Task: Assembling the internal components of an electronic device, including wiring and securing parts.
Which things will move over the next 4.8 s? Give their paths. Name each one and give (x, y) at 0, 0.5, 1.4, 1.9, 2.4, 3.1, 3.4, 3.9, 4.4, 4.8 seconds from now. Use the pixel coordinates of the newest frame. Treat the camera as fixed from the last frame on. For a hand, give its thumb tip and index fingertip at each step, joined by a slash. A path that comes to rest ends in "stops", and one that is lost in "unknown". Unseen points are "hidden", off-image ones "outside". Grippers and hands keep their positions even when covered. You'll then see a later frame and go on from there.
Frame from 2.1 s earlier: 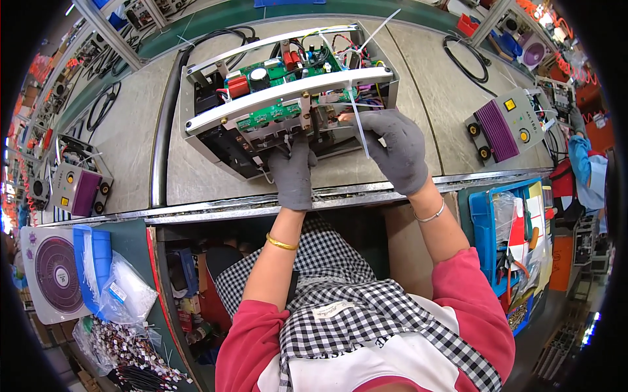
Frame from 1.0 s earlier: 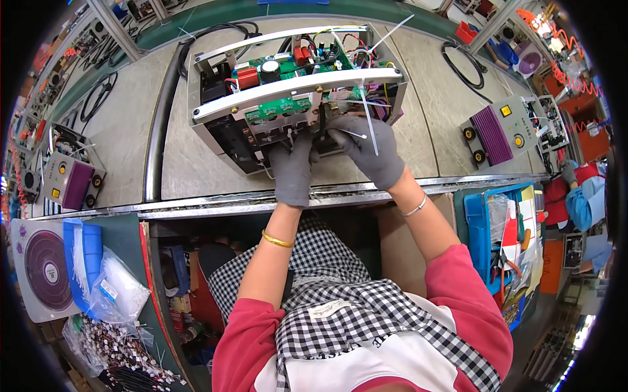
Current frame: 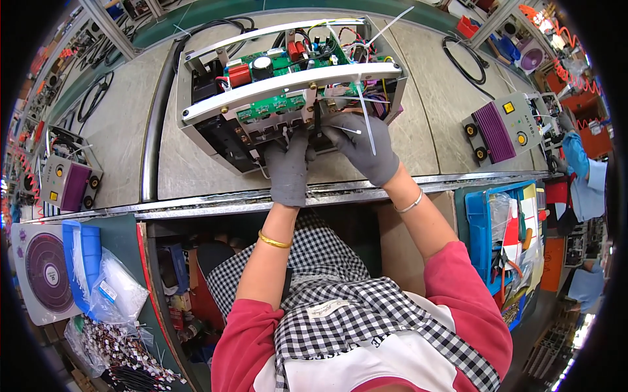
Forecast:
bunch of white cable ties: (286, 135) (289, 140) (287, 142) (285, 145) (289, 145) (304, 181) (306, 179) (304, 180) (288, 146) (285, 137)
white cable tie: (343, 129) (338, 115) (336, 101) (325, 133) (324, 139) (314, 145) (316, 150) (314, 146) (312, 150) (308, 153)
left hand: (302, 130)/(306, 137) (306, 133)/(306, 143) (305, 132)/(307, 142) (300, 144)/(299, 150) (305, 144)/(307, 152) (301, 139)/(304, 149) (303, 141)/(307, 149) (305, 141)/(309, 153) (307, 137)/(304, 151) (307, 131)/(297, 140)
right hand: (326, 133)/(326, 124) (321, 125)/(320, 115) (321, 113)/(318, 108) (324, 135)/(331, 127) (323, 142)/(323, 131) (321, 147)/(325, 137) (321, 147)/(324, 137) (321, 154)/(323, 145) (318, 165)/(320, 155) (316, 146)/(314, 146)

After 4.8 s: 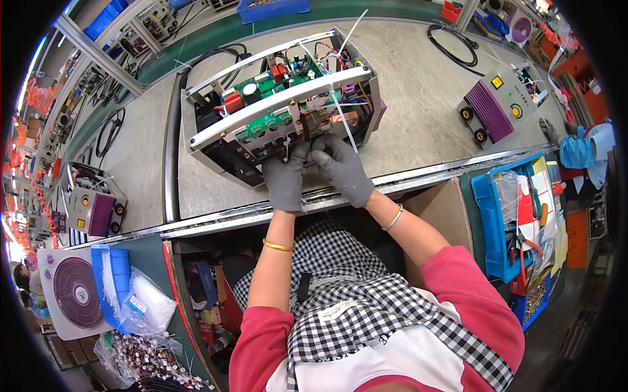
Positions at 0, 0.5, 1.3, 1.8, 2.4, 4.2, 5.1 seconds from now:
bunch of white cable ties: (286, 150) (284, 152) (320, 181) (338, 129) hidden hidden (345, 175)
white cable tie: hidden hidden hidden (353, 145) (359, 139) (307, 106) (343, 130)
left hand: (305, 141)/(299, 151) (300, 140)/(296, 157) (330, 182)/(329, 183) (337, 131)/(329, 133) (322, 111)/(315, 121) (314, 126)/(304, 131) (332, 116)/(330, 135)
right hand: (314, 153)/(314, 155) (315, 155)/(315, 154) (330, 173)/(328, 161) (386, 167)/(383, 175) (390, 168)/(382, 174) (319, 122)/(319, 124) (357, 136)/(355, 129)

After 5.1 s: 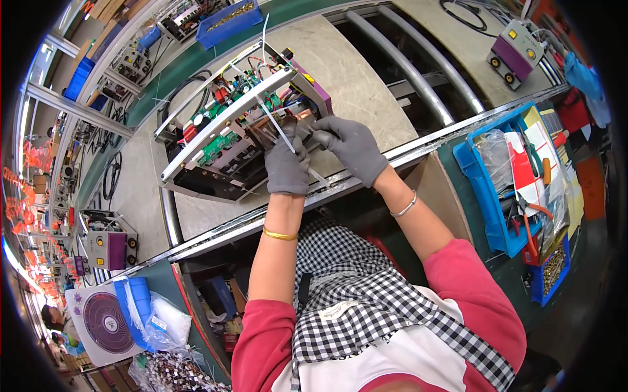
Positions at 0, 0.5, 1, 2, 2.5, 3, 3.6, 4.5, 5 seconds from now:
open welding machine chassis with green circuit boards: (240, 125) (240, 125) (240, 125) (242, 124) (212, 151) (200, 156) (236, 134) stops
bunch of white cable ties: (314, 173) (319, 176) (332, 168) (209, 204) (225, 220) (245, 238) (189, 237) (242, 190) (234, 189)
white cable tie: (309, 129) (307, 132) (313, 127) (349, 115) hidden hidden hidden hidden hidden
left hand: (289, 120)/(290, 139) (295, 122)/(299, 139) (299, 121)/(305, 129) (210, 187)/(186, 184) (157, 146)/(159, 138) (259, 226)/(199, 211) (193, 219)/(178, 217) (248, 184)/(244, 183) (241, 186)/(237, 185)
right hand: (315, 134)/(314, 127) (308, 134)/(311, 128) (318, 137)/(315, 130) (317, 62)/(306, 69) (276, 170)/(272, 156) (242, 100)/(241, 92) (283, 177)/(288, 172) (279, 170)/(280, 161) (279, 170)/(278, 162)

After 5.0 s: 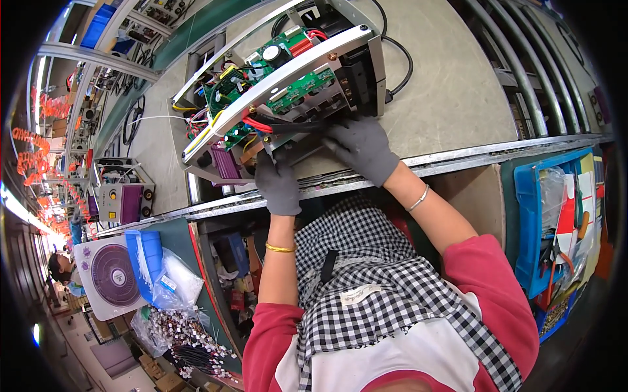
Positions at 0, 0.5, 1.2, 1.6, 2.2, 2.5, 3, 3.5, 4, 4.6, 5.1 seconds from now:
bunch of white cable ties: (270, 152) (275, 148) (272, 171) (263, 197) (285, 192) (301, 187) (293, 191) hidden hidden (195, 316) (293, 208)
white cable tie: hidden hidden hidden hidden hidden hidden hidden (320, 214) hidden hidden (313, 190)
left hand: (280, 151)/(274, 148) (288, 151)/(277, 157) (280, 158)/(280, 153) (267, 186)/(270, 166) (279, 180)/(277, 164) (289, 172)/(286, 158) (279, 176)/(278, 156) (277, 212)/(276, 195) (216, 285)/(210, 282) (197, 319)/(191, 317) (299, 207)/(296, 196)
right hand: (327, 141)/(328, 131) (328, 142)/(329, 132) (321, 150)/(321, 141) (308, 147)/(311, 145) (314, 218)/(309, 199) (326, 206)/(324, 191) (329, 207)/(332, 214) (344, 213)/(344, 205) (272, 252)/(266, 241) (281, 257)/(276, 249) (326, 185)/(322, 179)

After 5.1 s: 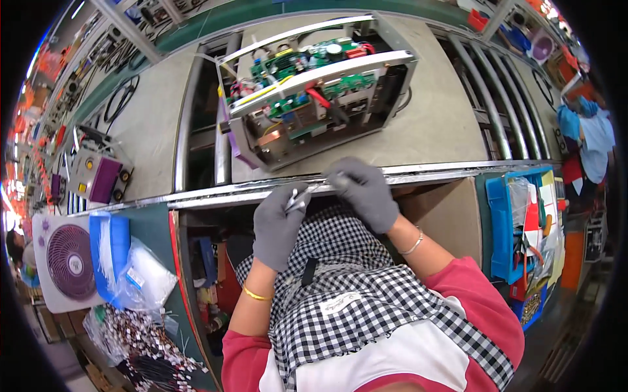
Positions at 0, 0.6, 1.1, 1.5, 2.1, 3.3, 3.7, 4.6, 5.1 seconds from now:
bunch of white cable ties: (296, 200) (301, 140) (290, 140) (292, 140) (306, 145) (301, 140) (299, 145) (310, 181) (321, 175)
white cable tie: (319, 183) (322, 150) (350, 114) (337, 116) (337, 115) (335, 110) (332, 122) (311, 148) (315, 139)
left hand: (303, 198)/(300, 189) (312, 136)/(297, 130) (308, 133)/(293, 126) (310, 134)/(298, 128) (318, 141)/(325, 143) (315, 131)/(320, 134) (313, 141)/(318, 148) (302, 144)/(308, 148) (304, 139)/(311, 149)
right hand: (333, 179)/(328, 174) (329, 157)/(326, 148) (349, 119)/(350, 108) (336, 123)/(337, 111) (331, 123)/(333, 113) (329, 117)/(329, 109) (336, 128)/(336, 118) (325, 139)/(322, 130) (325, 140)/(324, 133)

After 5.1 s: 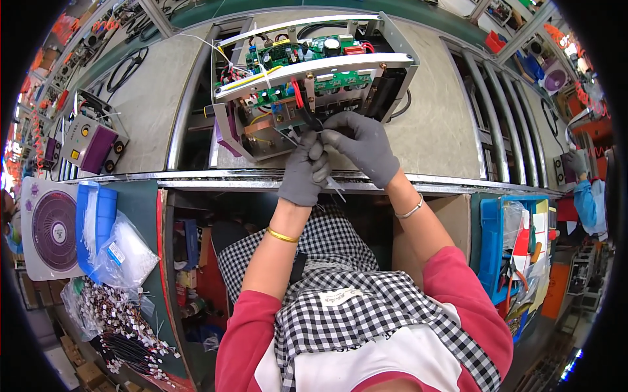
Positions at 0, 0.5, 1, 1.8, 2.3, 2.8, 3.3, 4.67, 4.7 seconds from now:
bunch of white cable ties: (319, 171) (276, 139) (289, 118) (295, 112) (297, 110) (298, 108) (303, 121) (283, 169) (283, 169)
white cable tie: hidden hidden hidden hidden (324, 125) (323, 125) (318, 133) (304, 120) (304, 119)
left hand: (307, 132)/(313, 142) (303, 128)/(295, 131) (304, 114)/(294, 114) (319, 113)/(311, 113) (319, 111)/(311, 109) (318, 112)/(310, 109) (316, 124)/(308, 119) (291, 154)/(287, 146) (290, 155)/(288, 147)
right hand: (329, 135)/(328, 128) (320, 149)/(320, 141) (287, 153)/(290, 141) (320, 97)/(331, 58) (320, 134)/(318, 147) (317, 132)/(315, 144) (323, 127)/(326, 120) (328, 106)/(338, 61) (329, 105)/(337, 61)

